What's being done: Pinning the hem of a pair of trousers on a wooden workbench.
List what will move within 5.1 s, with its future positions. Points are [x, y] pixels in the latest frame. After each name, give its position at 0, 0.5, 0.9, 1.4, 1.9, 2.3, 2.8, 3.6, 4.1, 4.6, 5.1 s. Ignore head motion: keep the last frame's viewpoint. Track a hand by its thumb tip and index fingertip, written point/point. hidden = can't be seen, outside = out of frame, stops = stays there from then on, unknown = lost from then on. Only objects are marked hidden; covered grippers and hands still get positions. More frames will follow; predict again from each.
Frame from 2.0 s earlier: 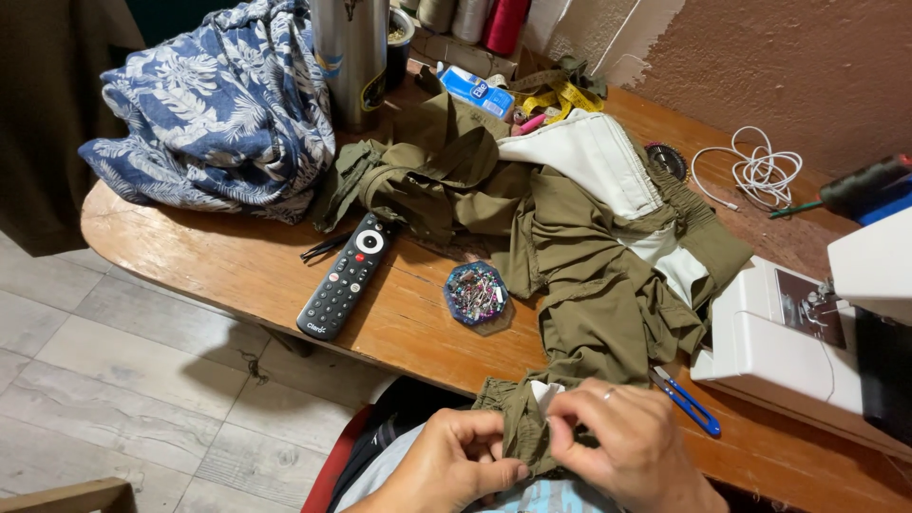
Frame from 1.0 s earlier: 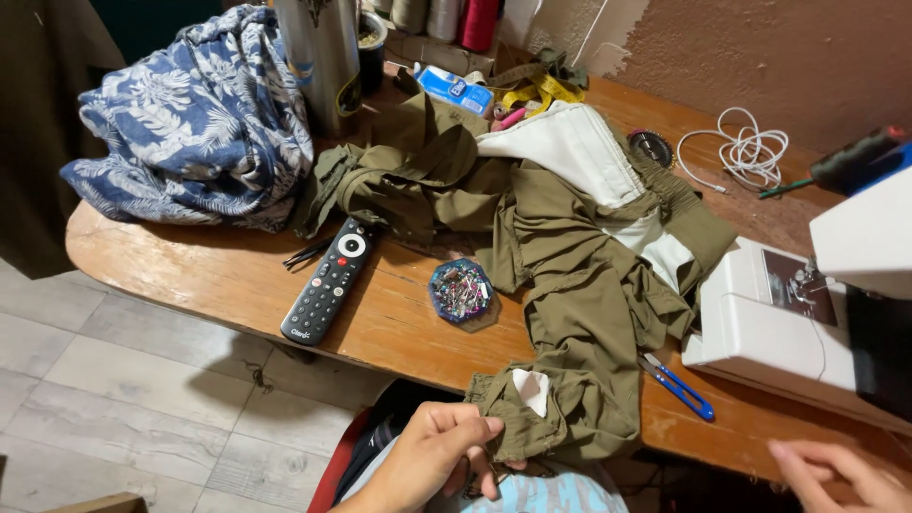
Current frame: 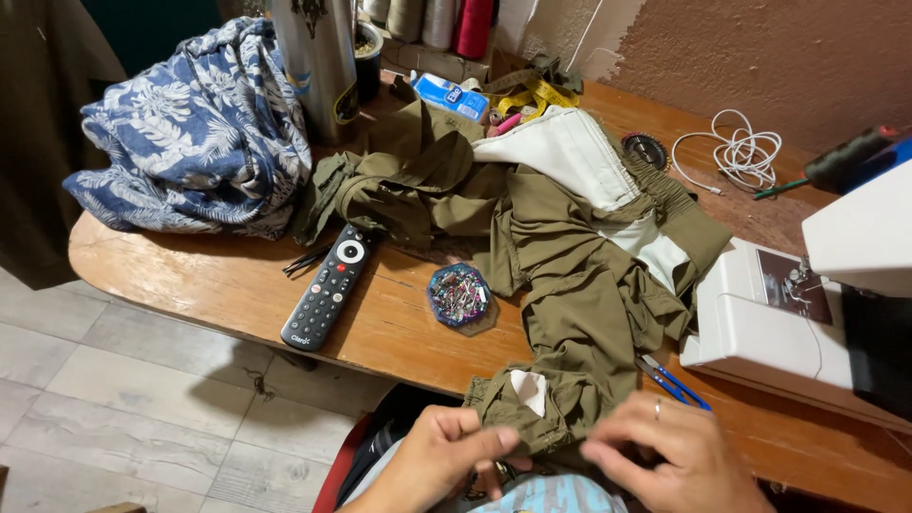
olive green trousers: [574, 296] [575, 295] [572, 295] [574, 294] [577, 295] [578, 294] [578, 293] [594, 283] [596, 285] [585, 282] [572, 279]
left hand: [517, 436]/[503, 469] [518, 447]/[520, 452] [531, 452]/[525, 474] [530, 441]/[523, 467] [533, 442]/[524, 462] [524, 440]/[519, 449] [527, 447]/[516, 452] [513, 462]/[527, 432] [489, 402]/[499, 392] [501, 390]/[474, 391] [507, 393]/[510, 383]
right hand: [582, 449]/[594, 444] [543, 415]/[544, 413] [555, 439]/[562, 427] [541, 424]/[543, 424] [569, 412]/[564, 422] [538, 409]/[541, 399] [541, 400]/[544, 407] [541, 443]/[565, 394] [542, 423]/[552, 404] [573, 405]/[564, 403] [555, 386]/[551, 366]

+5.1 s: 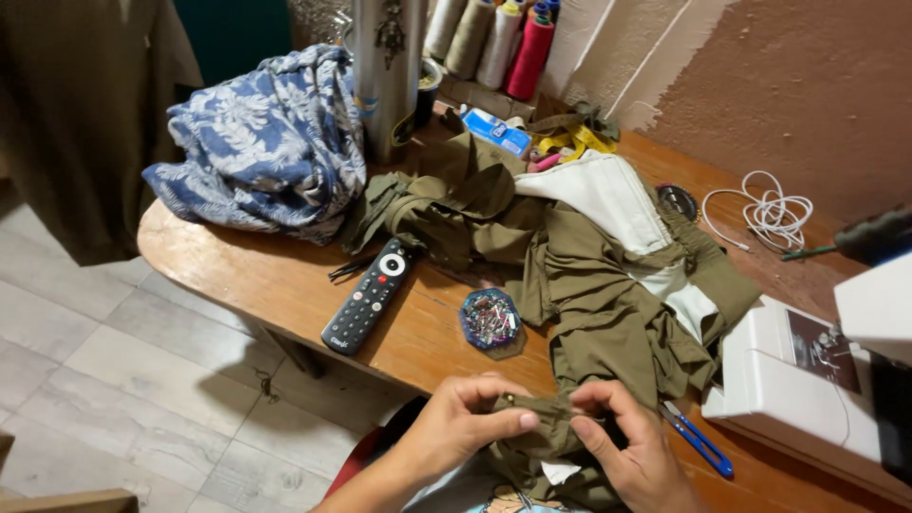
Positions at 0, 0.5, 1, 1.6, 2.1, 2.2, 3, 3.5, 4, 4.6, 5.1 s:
olive green trousers: [604, 316] [598, 317] [604, 303] [608, 296] [604, 293] [604, 293] [621, 308] [615, 320] stops
red-headed sewing pin: hidden hidden hidden hidden hidden hidden [494, 304] [566, 393] [538, 402] stops
left hand: [534, 420]/[536, 410] [533, 406]/[531, 415] [531, 411]/[533, 414] [532, 408]/[533, 416] [530, 408]/[533, 415] [530, 408]/[534, 415] [532, 412]/[533, 411] [529, 458]/[531, 415] [536, 442]/[531, 415] [533, 423]/[534, 412] [528, 421]/[527, 415]
right hand: [578, 420]/[574, 400] [581, 437]/[584, 416] [495, 323]/[495, 310] [500, 307]/[510, 307] [498, 313]/[505, 308] [503, 307]/[512, 306] [505, 312]/[498, 305] [583, 402]/[581, 371] [552, 409]/[557, 399] [546, 407]/[548, 397] [539, 424]/[539, 408]

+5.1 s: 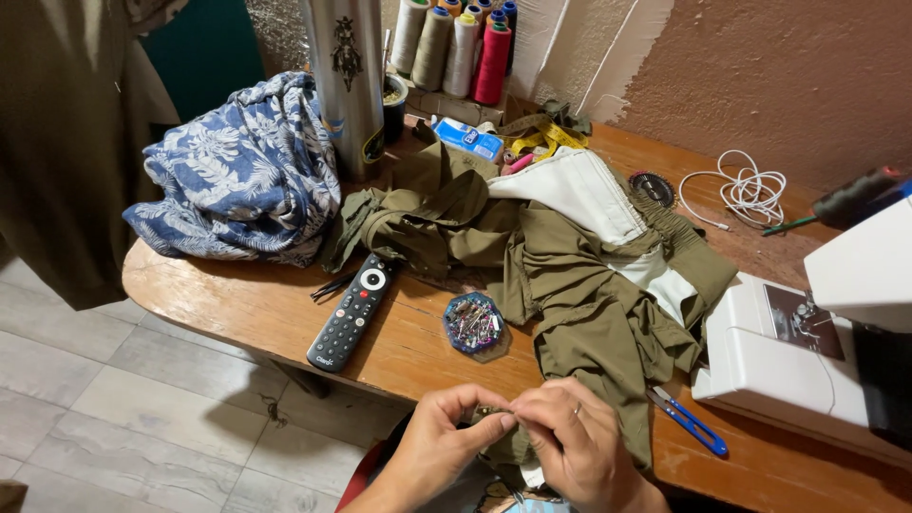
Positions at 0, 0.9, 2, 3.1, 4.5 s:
left hand: [516, 420]/[515, 415] [521, 441]/[524, 428] [522, 436]/[520, 432] [516, 440]/[514, 434] [517, 443]/[500, 446]
right hand: [520, 422]/[519, 407] [532, 407]/[532, 397] [532, 402]/[528, 396] [519, 418]/[523, 416] [518, 426]/[523, 418]

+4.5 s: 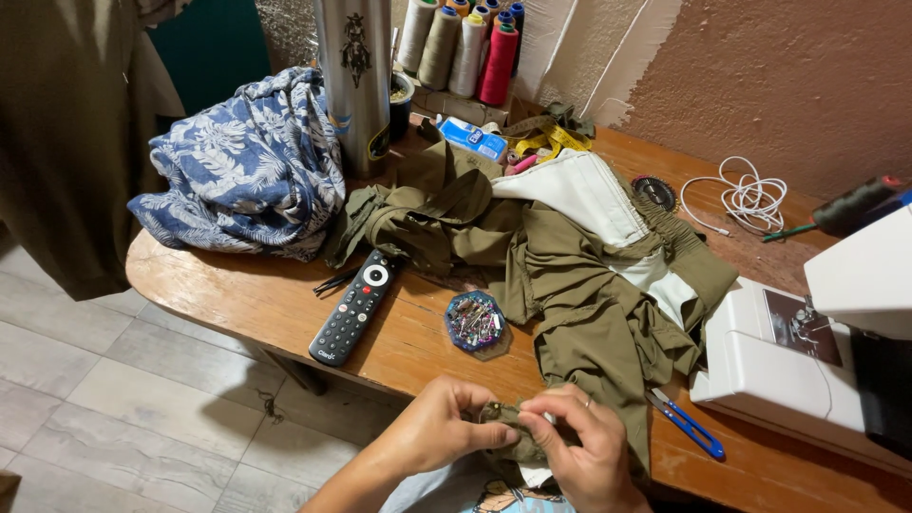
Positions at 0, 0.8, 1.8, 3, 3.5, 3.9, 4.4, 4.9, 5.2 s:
red-headed sewing pin: [517, 412] [516, 410] [516, 416] [520, 415] [510, 394] [502, 393] [506, 408] stops
left hand: [518, 438]/[501, 440] [514, 455]/[489, 448] [507, 451]/[497, 446] [510, 428]/[497, 440] [498, 408]/[466, 423] [480, 418]/[486, 405] [510, 442]/[516, 425] [513, 439]/[516, 432] [516, 436]/[512, 434]
right hand: [521, 421]/[525, 413] [522, 410]/[521, 411] [533, 428]/[518, 395] [562, 397]/[541, 380] [562, 433]/[551, 397] [562, 430]/[551, 394] [538, 435]/[554, 434] [528, 422]/[554, 438] [533, 420]/[542, 432]

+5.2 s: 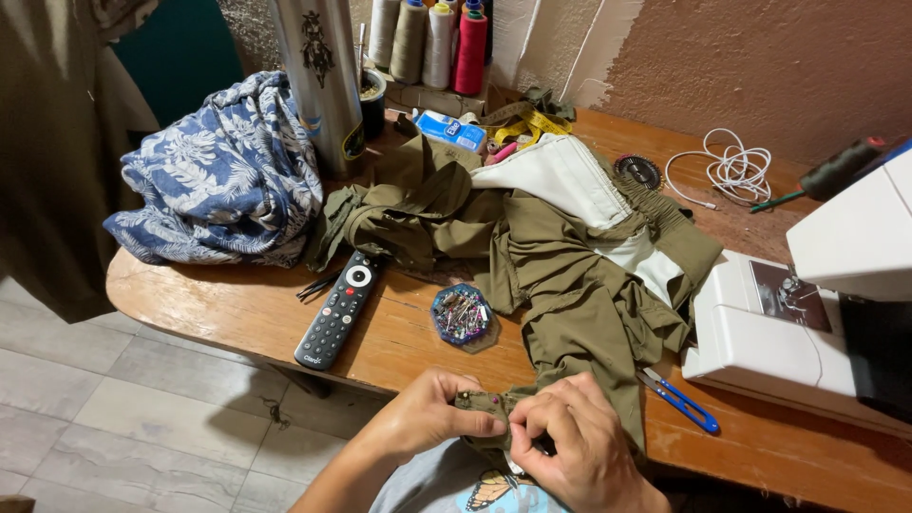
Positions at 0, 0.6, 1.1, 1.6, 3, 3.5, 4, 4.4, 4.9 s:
olive green trousers: [579, 301] [577, 300] [575, 300] [575, 301] [577, 302] [569, 287] [565, 282] [581, 286] [566, 259]
white-headed sewing pin: hidden hidden hidden hidden hidden hidden hidden [471, 284] [485, 321]
left hand: [504, 429]/[501, 427] [500, 428]/[505, 418] [500, 414]/[500, 406] [499, 412]/[496, 404] [524, 435]/[503, 416] [514, 426]/[506, 417] stops
right hand: [518, 412]/[526, 424] [542, 411]/[556, 428] [537, 420]/[565, 439] [525, 425]/[536, 438] [676, 395]/[682, 364] [463, 319]/[468, 316] [458, 308]/[460, 314] [467, 280]/[470, 278] [506, 306]/[507, 291]

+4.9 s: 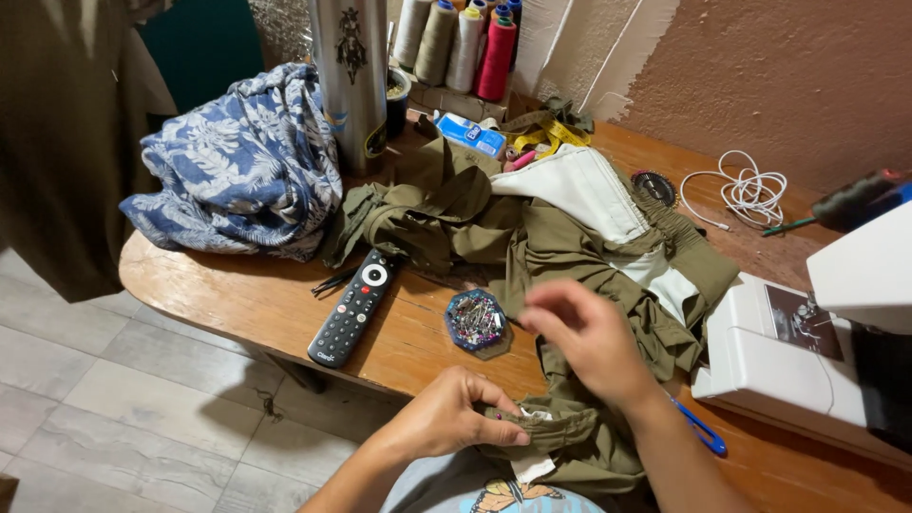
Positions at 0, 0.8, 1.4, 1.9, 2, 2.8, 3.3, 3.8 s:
olive green trousers: [587, 274] [594, 313] stops
white-headed sewing pin: [501, 330] [528, 409] [529, 409] [534, 399] [532, 397] [526, 403] stops
left hand: [528, 441]/[518, 431] [531, 433]/[527, 428] [529, 427]/[520, 424] [535, 435]/[530, 432] [535, 435]/[530, 434] [529, 438]/[499, 440] [533, 433]/[507, 440] [531, 450]/[510, 442]
right hand: [525, 317]/[526, 302] [542, 415]/[542, 408] [539, 417]/[539, 411] [543, 403]/[542, 400] [542, 400]/[540, 395] [538, 404]/[538, 403] [541, 423]/[546, 421] [538, 406]/[544, 416]

